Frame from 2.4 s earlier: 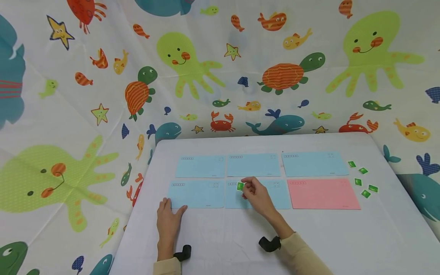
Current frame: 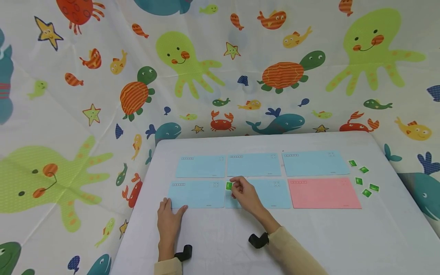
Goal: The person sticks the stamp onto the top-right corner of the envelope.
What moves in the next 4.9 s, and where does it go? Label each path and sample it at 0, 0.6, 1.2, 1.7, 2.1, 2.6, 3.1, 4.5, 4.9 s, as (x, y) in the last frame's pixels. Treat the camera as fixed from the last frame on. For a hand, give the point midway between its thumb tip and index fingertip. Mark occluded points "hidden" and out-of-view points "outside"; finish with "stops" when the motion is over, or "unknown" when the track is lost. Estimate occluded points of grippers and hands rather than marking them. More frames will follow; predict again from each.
small green postage stamp: (230, 186) (227, 185) (225, 186) (225, 183) (223, 183) (218, 184) (216, 185) (212, 185) (210, 184)
right hand: (227, 185) (225, 185) (222, 184) (222, 182) (221, 182) (216, 182) (214, 183) (210, 183) (207, 181)

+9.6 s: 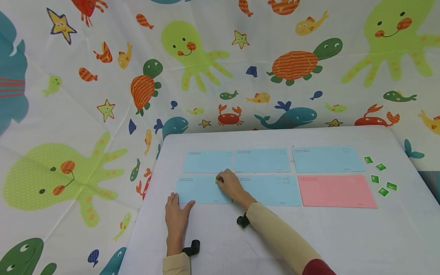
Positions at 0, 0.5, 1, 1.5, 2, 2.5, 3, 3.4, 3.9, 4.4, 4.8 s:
right hand: (213, 181) (216, 180) (220, 179) (222, 180) (226, 182) (228, 185) (233, 188) (238, 192) (243, 195) (249, 197) (254, 198)

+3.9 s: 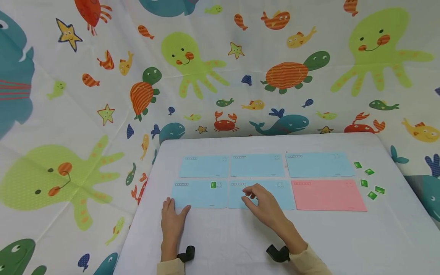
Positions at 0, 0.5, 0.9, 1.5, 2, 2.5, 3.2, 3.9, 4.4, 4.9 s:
left hand: (175, 205) (175, 205) (175, 205) (178, 205) (185, 203) unknown
right hand: (239, 197) (245, 199) (249, 200) (256, 201) (262, 200) (273, 197) (285, 192) (293, 192) (294, 192) (297, 193)

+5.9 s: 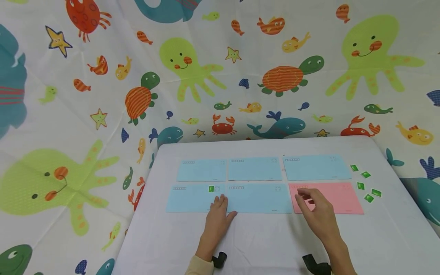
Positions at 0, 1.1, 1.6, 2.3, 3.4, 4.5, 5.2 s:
right hand: (295, 196) (299, 195) (312, 192) (323, 190) (336, 189) (343, 187) (350, 186)

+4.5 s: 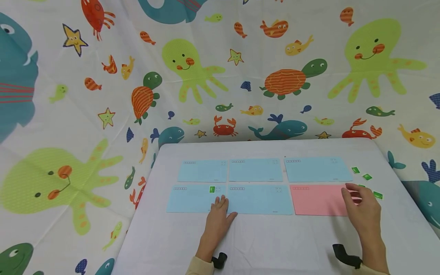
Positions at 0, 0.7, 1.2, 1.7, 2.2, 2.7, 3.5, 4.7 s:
right hand: (344, 188) (351, 187) (357, 188) (363, 192) (377, 188) (387, 184) (387, 193) (373, 202)

